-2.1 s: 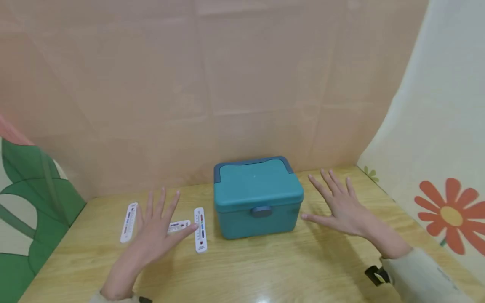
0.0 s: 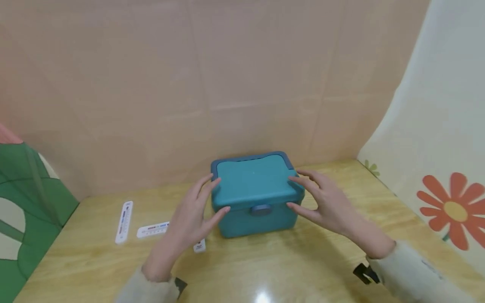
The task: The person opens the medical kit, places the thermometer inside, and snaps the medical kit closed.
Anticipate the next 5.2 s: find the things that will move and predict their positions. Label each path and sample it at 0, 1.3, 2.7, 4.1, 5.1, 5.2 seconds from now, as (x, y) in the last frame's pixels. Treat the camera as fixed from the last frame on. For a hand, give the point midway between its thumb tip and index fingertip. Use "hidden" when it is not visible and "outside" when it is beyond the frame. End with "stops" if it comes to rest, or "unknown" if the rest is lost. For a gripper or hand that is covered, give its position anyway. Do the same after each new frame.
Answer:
left hand: (234, 194) (268, 210) (274, 207) (277, 222) stops

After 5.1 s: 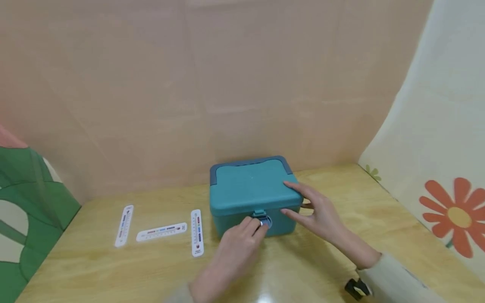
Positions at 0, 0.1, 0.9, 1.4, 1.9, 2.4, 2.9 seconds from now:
left hand: (275, 231) (274, 230) (241, 199) (227, 200) (229, 203) (228, 197) (224, 181)
right hand: (295, 197) (294, 198) (300, 192) (304, 192) (304, 194) (305, 188) (306, 173)

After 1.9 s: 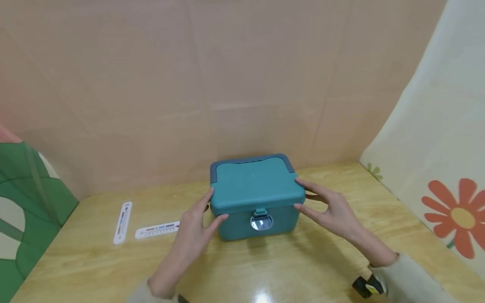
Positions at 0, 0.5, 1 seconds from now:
left hand: (229, 202) (228, 196) (225, 180)
right hand: (306, 193) (307, 188) (309, 173)

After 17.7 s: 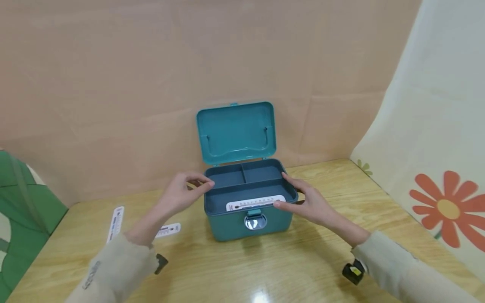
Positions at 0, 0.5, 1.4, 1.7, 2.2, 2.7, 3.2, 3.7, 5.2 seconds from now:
white flat thermometer: (155, 233) (155, 233) (155, 233) (155, 233) (155, 233) (156, 231) (154, 231) (154, 230) (157, 223)
left hand: (220, 186) (206, 188) (178, 208) (169, 217) (162, 224) (157, 229) (154, 234) (157, 235) (160, 224)

